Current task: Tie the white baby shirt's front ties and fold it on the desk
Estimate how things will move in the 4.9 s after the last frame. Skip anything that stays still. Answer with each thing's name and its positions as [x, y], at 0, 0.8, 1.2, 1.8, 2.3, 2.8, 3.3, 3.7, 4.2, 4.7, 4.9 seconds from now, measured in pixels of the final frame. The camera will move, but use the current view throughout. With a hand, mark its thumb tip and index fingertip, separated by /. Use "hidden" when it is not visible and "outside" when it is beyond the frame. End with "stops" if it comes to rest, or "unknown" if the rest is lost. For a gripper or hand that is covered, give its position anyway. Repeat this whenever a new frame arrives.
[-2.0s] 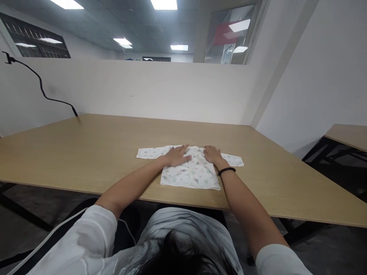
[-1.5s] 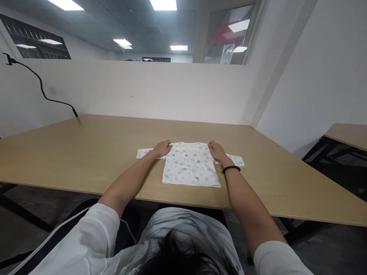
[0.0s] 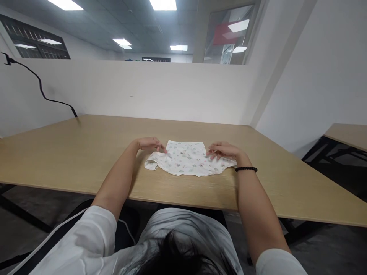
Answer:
white patterned baby shirt: [187, 159] [189, 162] [190, 165] [190, 162] [189, 163] [190, 164] [191, 162] [190, 162] [191, 170] [192, 179] [192, 168]
left hand: [164, 149]/[158, 153] [158, 151]/[157, 153] [153, 156]/[155, 157] [153, 151]/[156, 150] [159, 139]/[168, 146] [174, 144]/[189, 150] [190, 160]/[190, 159] [196, 182]/[194, 162] [171, 211]/[177, 177] [168, 188]/[173, 189] [169, 160]/[169, 164]
right hand: [208, 151]/[210, 155] [224, 156]/[224, 155] [236, 167]/[230, 163] [226, 146]/[227, 144] [195, 152]/[193, 155] [194, 155]/[191, 155] [194, 163]/[194, 154] [192, 176]/[192, 162] [214, 215]/[204, 178] [225, 195]/[219, 194] [218, 165]/[217, 166]

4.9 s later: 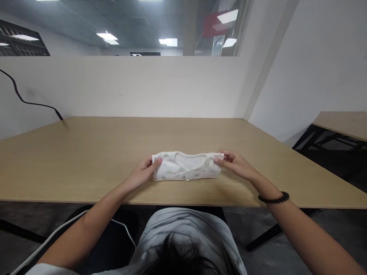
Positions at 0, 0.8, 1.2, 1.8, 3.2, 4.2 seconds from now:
left hand: [163, 160]/[164, 164] [174, 161]/[171, 153] [182, 159]/[177, 150] [184, 162]/[181, 153] [168, 152]/[166, 154] [178, 161]/[178, 153]
right hand: [214, 162]/[213, 163] [190, 165]/[191, 152] [188, 164]/[191, 153] [189, 161]/[192, 153] [208, 155]/[205, 154] [193, 158]/[196, 153]

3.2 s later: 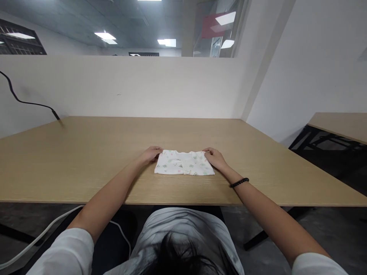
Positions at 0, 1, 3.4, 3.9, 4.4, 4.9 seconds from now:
white patterned baby shirt: [184, 163] [183, 163] [184, 248] [183, 244] [193, 242] [189, 239]
left hand: [167, 152]/[165, 154] [176, 161]/[176, 152] [188, 267]/[199, 239] [192, 228]/[194, 224] [195, 247]/[193, 238] [189, 237]/[183, 233]
right hand: [205, 154]/[202, 153] [191, 157]/[194, 153] [198, 238]/[195, 237] [197, 224]/[193, 224] [205, 213]/[199, 210] [199, 227]/[193, 221]

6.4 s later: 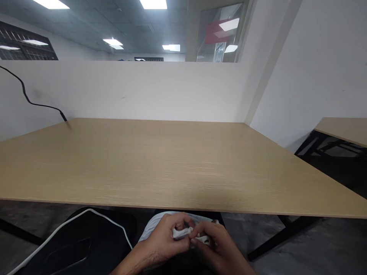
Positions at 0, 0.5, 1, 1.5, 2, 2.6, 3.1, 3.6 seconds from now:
left hand: [191, 243]/[192, 236] [195, 239]/[197, 234] [195, 235]/[196, 232] [196, 237]/[192, 236] [189, 230]/[185, 229] [179, 226]/[185, 228] [181, 238]/[184, 235] [188, 242]/[193, 237]
right hand: [193, 243]/[190, 240] [197, 229]/[197, 230] [195, 234]/[195, 238] [195, 236]/[196, 236] [203, 223]/[203, 226] [205, 233]/[192, 233] [203, 239]/[188, 233] [200, 237]/[195, 232]

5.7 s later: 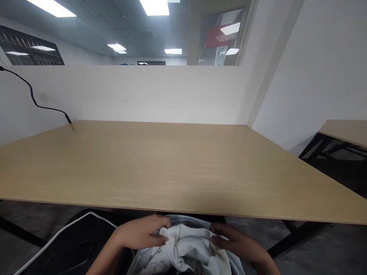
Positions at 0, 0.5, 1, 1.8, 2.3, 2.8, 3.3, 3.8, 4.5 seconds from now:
white patterned baby shirt: [186, 251] [192, 244] [205, 228] [195, 193] [194, 181] stops
left hand: [164, 243]/[167, 237] [160, 221]/[145, 229] [163, 181]/[146, 183] [177, 174]/[174, 161] [176, 167]/[172, 157] [186, 163]/[188, 162] [189, 163]/[189, 165] stops
right hand: [212, 238]/[212, 242] [232, 224]/[229, 226] [288, 202]/[292, 213] [206, 177]/[204, 167] [201, 168]/[203, 158] unknown

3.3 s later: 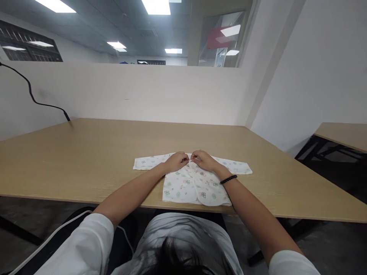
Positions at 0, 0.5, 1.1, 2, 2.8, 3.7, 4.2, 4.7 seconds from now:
left hand: [188, 162]/[189, 163] [187, 161]/[188, 165] [187, 161]/[187, 165] [187, 162]/[187, 164] [187, 164]/[188, 166] [187, 167]/[187, 170] [188, 168]/[187, 172] [193, 173]/[191, 172]
right hand: [193, 160]/[191, 162] [193, 160]/[191, 161] [192, 162]/[192, 162] [193, 161]/[192, 163] [194, 163]/[192, 164] [194, 173]/[201, 169] [195, 173]/[200, 169] [197, 170]/[198, 172]

